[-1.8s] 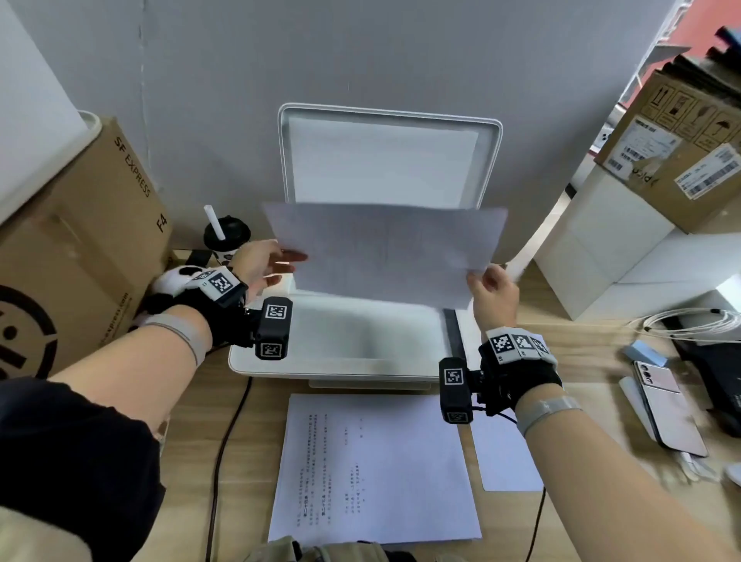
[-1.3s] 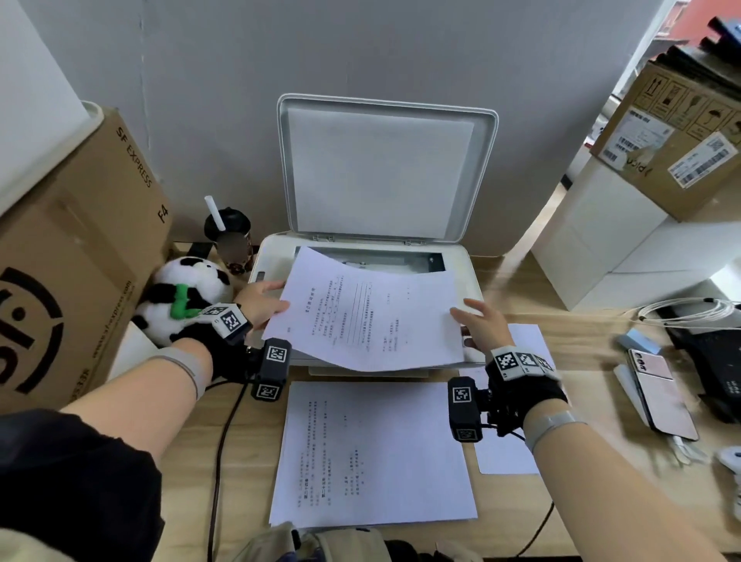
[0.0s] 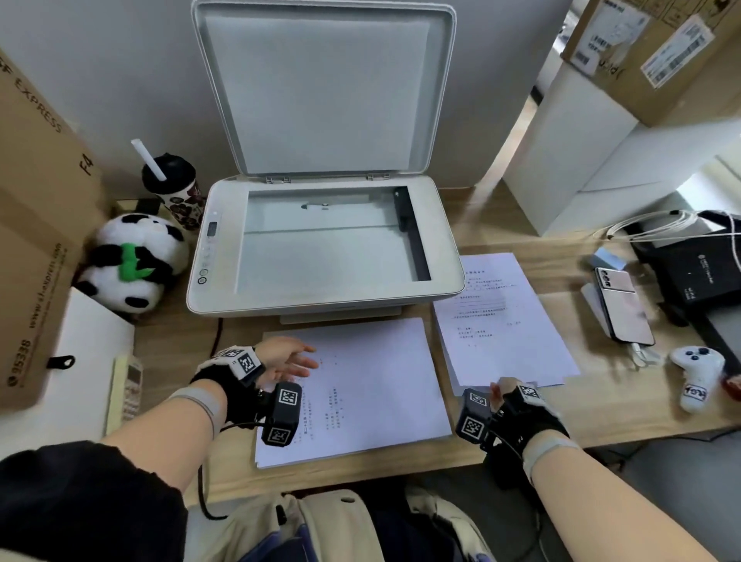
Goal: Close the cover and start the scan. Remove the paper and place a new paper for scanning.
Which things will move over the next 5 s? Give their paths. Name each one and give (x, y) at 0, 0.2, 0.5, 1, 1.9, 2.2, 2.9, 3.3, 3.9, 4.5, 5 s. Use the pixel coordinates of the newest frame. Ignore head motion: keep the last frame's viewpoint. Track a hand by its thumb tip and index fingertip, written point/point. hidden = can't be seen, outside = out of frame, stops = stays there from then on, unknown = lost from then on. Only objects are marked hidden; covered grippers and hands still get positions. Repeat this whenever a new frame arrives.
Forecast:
printed form sheet: (500, 321) (491, 322) (473, 306) stops
sparsely printed sheet: (353, 388) (353, 388) (353, 388) (353, 388) (353, 388) (353, 388) (349, 384) (353, 384) (370, 258) (332, 235) (332, 240)
left hand: (306, 344)/(313, 351) (296, 349)/(301, 354) (276, 352)/(284, 355) (261, 368)/(264, 370) (263, 360)/(268, 367) (263, 362)/(267, 368) (262, 360)/(263, 362) (263, 361)/(263, 361) (269, 237)/(272, 241) (253, 257)/(253, 246) (263, 262)/(252, 242)
right hand: (496, 377)/(494, 384) (488, 386)/(500, 389) (470, 368)/(467, 372) (431, 350)/(425, 358) (426, 353)/(429, 362) (427, 355)/(426, 363) (424, 352)/(426, 354) (420, 349)/(417, 348) (477, 221)/(468, 224) (413, 247)/(408, 239) (400, 253)/(407, 243)

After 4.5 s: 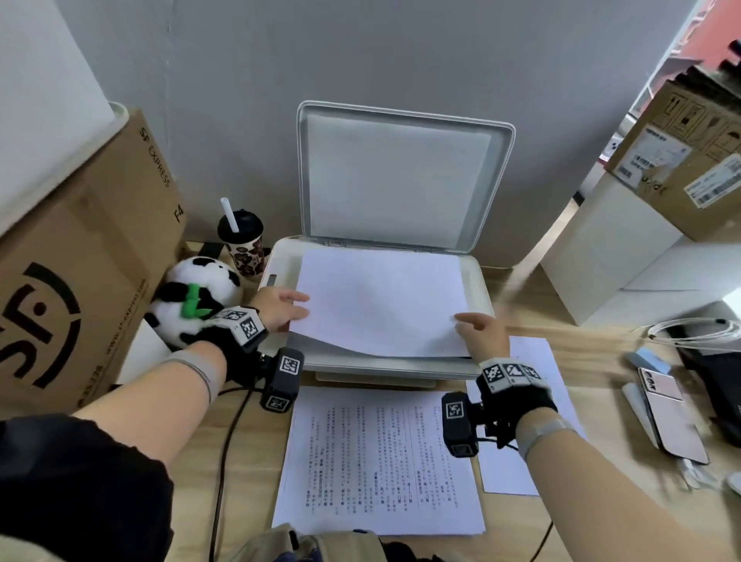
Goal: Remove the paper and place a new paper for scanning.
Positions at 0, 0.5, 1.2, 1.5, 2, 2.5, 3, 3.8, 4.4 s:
white scanner lid: (399, 181) (399, 181) (399, 181) (399, 181) (399, 181) (398, 182) (391, 261) (382, 301) (382, 301)
left hand: (306, 314)/(307, 303) (313, 319)/(305, 298) (325, 326)/(315, 299) (325, 326)/(316, 299) (317, 226)/(302, 207) (302, 183)/(307, 180) (262, 221)/(285, 244) (264, 296)/(264, 315) (250, 322)/(250, 327)
right hand: (458, 325)/(453, 316) (443, 328)/(450, 319) (434, 329)/(449, 309) (433, 328)/(446, 308) (494, 313)/(486, 307) (501, 304)/(492, 296) (543, 286)/(513, 290) (511, 337)/(504, 331) (511, 360)/(502, 350)

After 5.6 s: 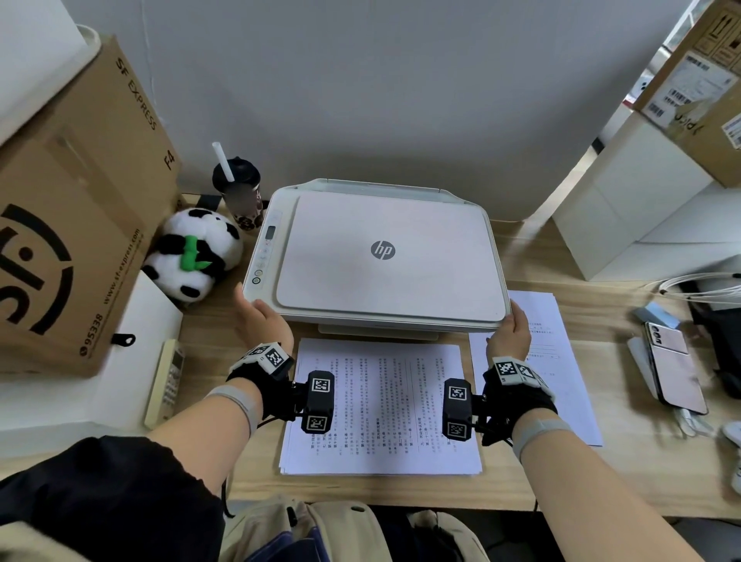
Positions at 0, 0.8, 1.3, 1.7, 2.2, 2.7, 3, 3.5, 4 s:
white scanner lid: (384, 253) (384, 253) (384, 253) (384, 253) (384, 253) (385, 251) (391, 222) (408, 129) (404, 119)
left hand: (252, 303)/(235, 285) (252, 303)/(236, 284) (252, 304)/(235, 285) (253, 304)/(237, 285) (253, 305)/(236, 285) (285, 273)/(274, 275) (273, 203)/(283, 219) (282, 87)/(295, 90) (314, 154)/(304, 145)
right hand: (508, 314)/(505, 301) (509, 315)/(505, 300) (509, 316)/(505, 301) (509, 315)/(506, 301) (510, 316)/(506, 301) (517, 318)/(510, 299) (537, 290)/(529, 272) (451, 255)/(465, 251) (445, 262)/(458, 253)

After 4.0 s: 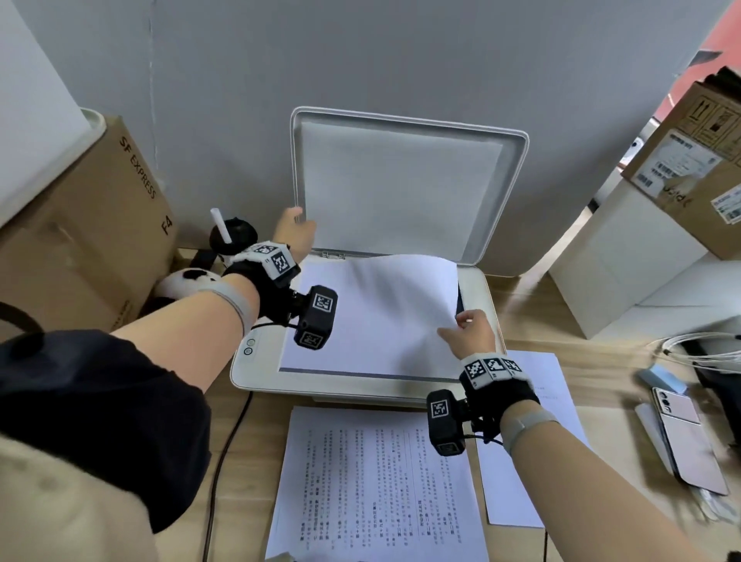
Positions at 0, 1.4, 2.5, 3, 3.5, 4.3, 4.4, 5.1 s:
sparsely printed sheet: (375, 315) (397, 353) (550, 448) (544, 444) stops
densely printed sheet: (377, 486) (377, 486) (377, 486) (377, 486) (377, 486) (383, 489) (388, 494) (410, 487)
left hand: (311, 224)/(302, 212) (290, 340)/(298, 317) (333, 419)/(337, 432) (311, 428)/(312, 437) (288, 429)/(289, 432) (294, 450)/(297, 442) (301, 459)/(303, 449) (297, 455)/(287, 439)
right hand: (443, 329)/(456, 319) (468, 362)/(473, 366) (512, 506)/(529, 520) (520, 487)/(524, 501) (459, 453)/(457, 457) (468, 461)/(461, 460) (474, 469)/(465, 470) (514, 465)/(504, 462)

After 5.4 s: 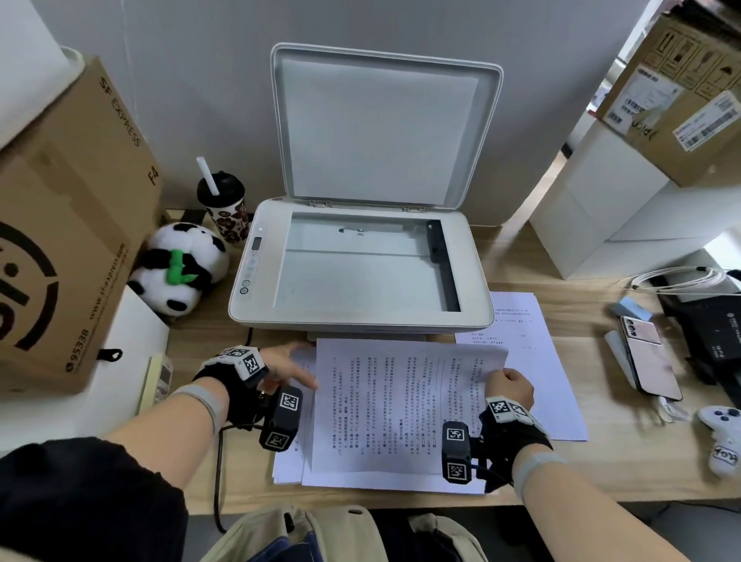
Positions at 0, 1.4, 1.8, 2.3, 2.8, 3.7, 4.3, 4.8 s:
white scanner lid: (382, 130) (382, 130) (382, 130) (382, 130) (382, 130) (382, 130) (378, 131) (379, 205)
densely printed sheet: (405, 406) (366, 265) (363, 267) (366, 262) stops
left hand: (319, 393)/(308, 355) (295, 282)/(293, 284) (297, 285)/(305, 270) (316, 290)/(308, 265) (314, 289)/(306, 262) (314, 229)/(303, 215) (285, 149)/(277, 128) (247, 184)/(268, 192)
right hand: (498, 380)/(490, 377) (448, 285)/(442, 289) (430, 288)/(434, 283) (425, 292)/(434, 273) (427, 290)/(441, 271) (468, 267)/(463, 257) (486, 265)/(479, 248) (515, 250)/(495, 242)

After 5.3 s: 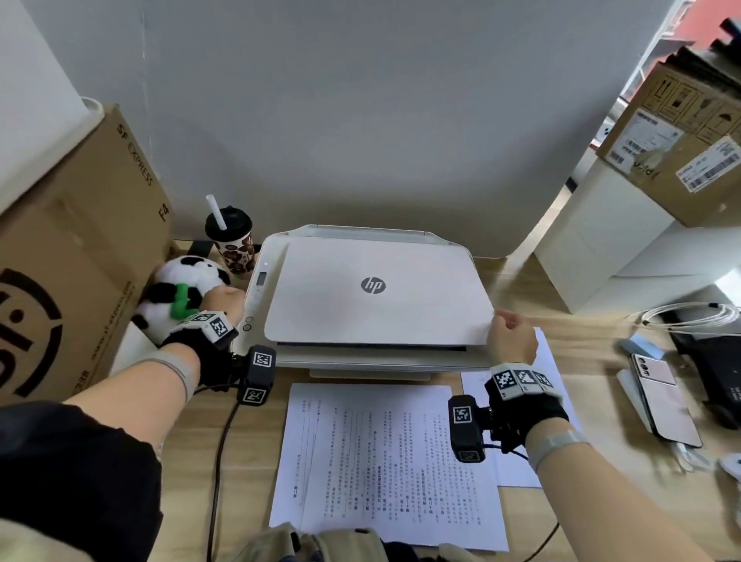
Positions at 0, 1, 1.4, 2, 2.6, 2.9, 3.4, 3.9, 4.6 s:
left hand: (237, 298)/(239, 314) (234, 309)/(239, 321) (240, 341)/(224, 330) (241, 351)/(226, 331) stops
right hand: (504, 322)/(499, 312) (506, 353)/(496, 338) (500, 357)/(494, 343) (498, 362)/(498, 344) stops

